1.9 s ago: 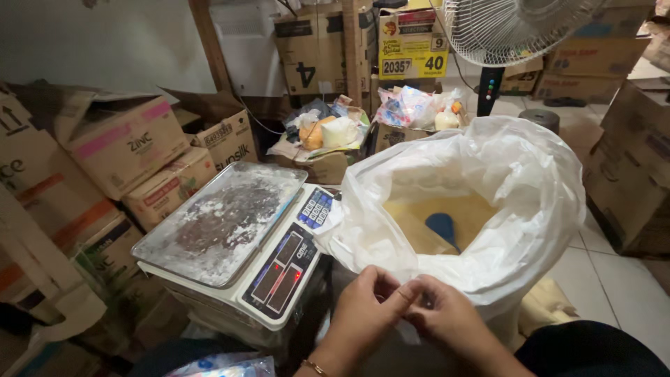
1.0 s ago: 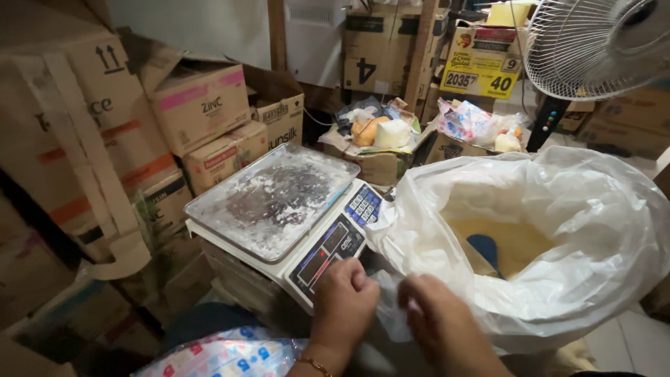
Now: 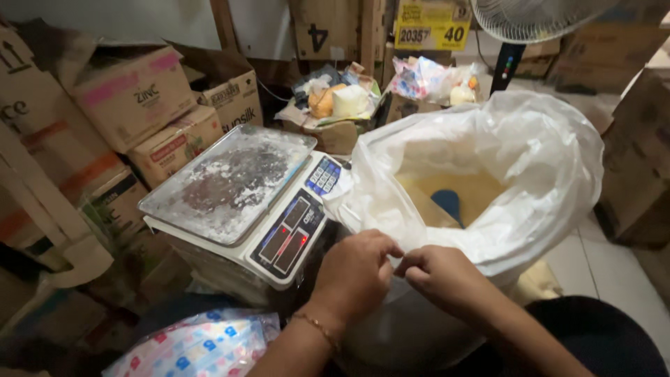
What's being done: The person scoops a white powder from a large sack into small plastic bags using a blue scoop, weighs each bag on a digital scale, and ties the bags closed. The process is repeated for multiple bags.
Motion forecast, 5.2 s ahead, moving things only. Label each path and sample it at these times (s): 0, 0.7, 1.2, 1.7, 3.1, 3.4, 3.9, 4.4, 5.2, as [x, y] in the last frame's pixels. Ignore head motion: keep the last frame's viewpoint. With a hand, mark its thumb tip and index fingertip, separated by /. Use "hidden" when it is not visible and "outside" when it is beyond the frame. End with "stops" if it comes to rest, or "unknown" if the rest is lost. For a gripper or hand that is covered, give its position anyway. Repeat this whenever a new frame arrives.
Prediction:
small clear plastic bag: [397, 281] [372, 257] [342, 254] [347, 254] [337, 225] [335, 207] [367, 115] [427, 177] [425, 194]
clear plastic scoop cup: hidden hidden hidden hidden hidden hidden [440, 174] [477, 135] [490, 148]
left hand: [387, 259]/[396, 258] [351, 241]/[368, 227] [321, 242]/[337, 232] [326, 243]/[340, 234] [317, 217]/[331, 209] [312, 202]/[327, 196] [343, 120]/[359, 102] [413, 159]/[423, 153] [426, 168]/[427, 173]
right hand: [413, 273]/[402, 271] [438, 198]/[430, 193] [380, 208]/[383, 199] [423, 213]/[433, 204] [406, 205]/[400, 209] [392, 198]/[385, 203] [454, 189]/[453, 189] [508, 155]/[500, 131] [512, 160]/[524, 118]

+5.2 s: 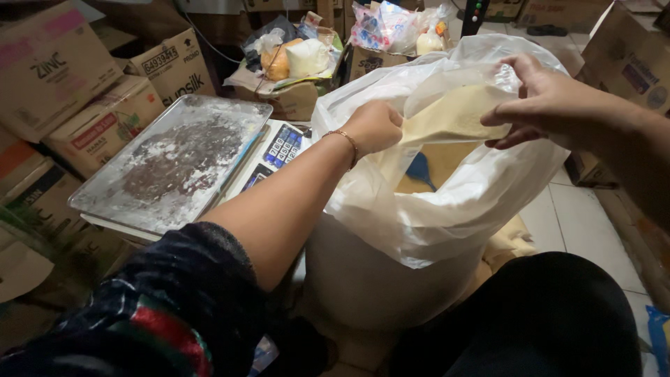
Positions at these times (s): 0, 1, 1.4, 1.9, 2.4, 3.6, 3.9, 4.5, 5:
small clear plastic bag: [392, 162] [385, 163] [374, 158] [376, 148] [391, 147] [407, 114] [327, 113] [139, 135] [159, 152]
clear plastic scoop cup: [459, 108] [434, 93] [456, 93] [412, 176] stops
left hand: [391, 134]/[392, 139] [383, 136]/[380, 141] [374, 132]/[380, 124] [365, 128]/[374, 117] [384, 118]/[394, 106] [430, 177]/[386, 104] [366, 155]/[317, 103] [157, 173]/[129, 132] [159, 182]/[137, 151]
right hand: [484, 119]/[496, 68] [461, 105]/[466, 41] [469, 107]/[478, 46] [415, 124]/[414, 84] [421, 33]/[423, 4] [411, 18]/[426, 35] [303, 18]/[316, 38] [169, 98]/[181, 115] [200, 133]/[203, 144]

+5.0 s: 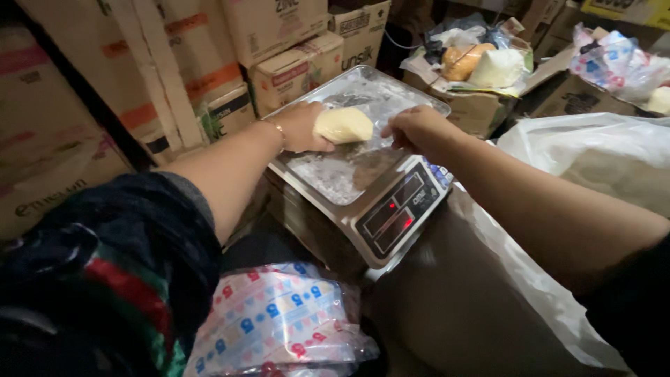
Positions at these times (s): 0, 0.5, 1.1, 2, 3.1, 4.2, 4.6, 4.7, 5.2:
small clear plastic bag: [343, 126] [353, 142] [353, 142] [353, 142] [358, 133] [342, 138] stops
blue plastic spoon: [642, 264] [642, 264] [642, 264] outside [413, 137] [434, 146] [459, 138] [474, 134] outside
left hand: [331, 153]/[322, 116] [558, 236]/[583, 150] [610, 292]/outside [544, 288]/[577, 223] [338, 149]/[331, 116] [381, 180]/[361, 132] [374, 179]/[354, 127] [375, 181]/[355, 129] [514, 306]/[514, 242]
right hand: [390, 123]/[387, 133] [641, 173]/[637, 167] [594, 284]/[600, 277] outside [444, 136]/[443, 139] [479, 159]/[466, 168] [499, 160]/[483, 167] [516, 159]/[499, 166] outside

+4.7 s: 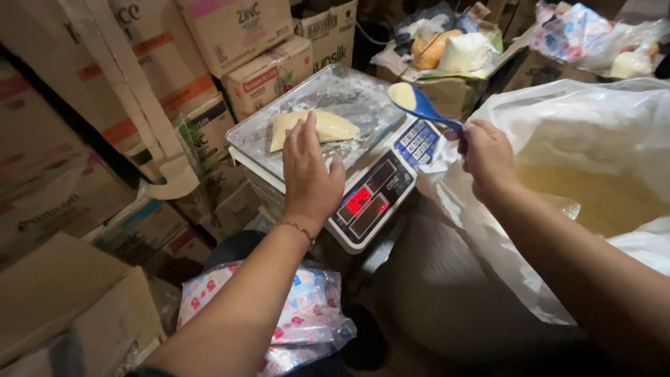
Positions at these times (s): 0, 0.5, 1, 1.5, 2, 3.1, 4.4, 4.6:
blue plastic spoon: [421, 106] outside [653, 180] [580, 131] [396, 111] [426, 111] [406, 107] [498, 94]
left hand: [336, 160]/[310, 112] [469, 260]/[462, 200] [486, 285]/[480, 221] [474, 281]/[464, 218] [426, 260]/[408, 203] [450, 276]/[430, 221] [441, 267]/[420, 212] [453, 272]/[436, 215]
right hand: [470, 127]/[455, 136] outside outside/[656, 194] [636, 142]/[629, 155] [444, 109]/[437, 121] [474, 105]/[468, 117] [461, 92]/[456, 102] [571, 125]/[566, 120]

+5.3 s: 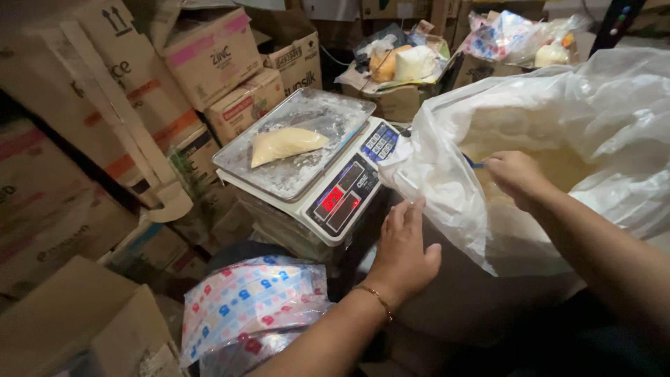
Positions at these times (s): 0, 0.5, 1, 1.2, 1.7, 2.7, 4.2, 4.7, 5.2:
small clear plastic bag: [289, 145] [283, 143] [274, 138] [274, 138] [322, 84] [504, 180] [497, 183] [491, 202] [500, 201]
left hand: [436, 247]/[418, 198] [360, 121]/[359, 113] [339, 132]/[339, 130] [332, 126]/[331, 124] [317, 28]/[311, 26] [491, 123]/[485, 121] [514, 151]/[502, 122] [528, 173]/[516, 185] [530, 122]/[525, 141]
right hand: [493, 165]/[485, 167] [482, 159]/[484, 151] [493, 164]/[491, 158] [490, 161]/[488, 156] [479, 104]/[474, 99] [539, 136]/[553, 141] [511, 148]/[506, 147] [530, 141]/[535, 145] [534, 155]/[507, 142]

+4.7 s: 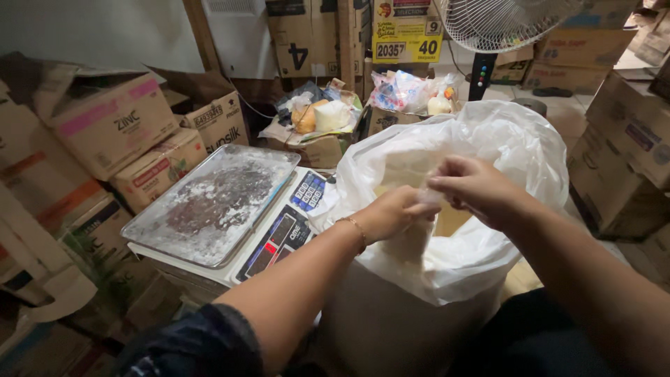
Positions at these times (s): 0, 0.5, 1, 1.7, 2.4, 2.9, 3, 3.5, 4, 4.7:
small clear plastic bag: [410, 237] [416, 236] [424, 213] [448, 204] [429, 215] [422, 238] [418, 238] [419, 242] [419, 237] [522, 140]
left hand: [433, 209]/[427, 220] [423, 167]/[424, 183] [450, 156]/[454, 167] [450, 189]/[452, 205] [438, 195]/[439, 161] [430, 206]/[428, 217] [428, 205]/[425, 218] [432, 205]/[427, 220] [437, 207]/[427, 208] [494, 105]/[497, 103]
right hand: [428, 181]/[433, 184] [431, 195]/[411, 185] [417, 185]/[419, 173] [399, 202]/[401, 196] [428, 166]/[420, 174] [454, 186]/[451, 184] [447, 201]/[447, 181] [436, 219]/[437, 196] [463, 194]/[473, 209] [488, 140]/[471, 135]

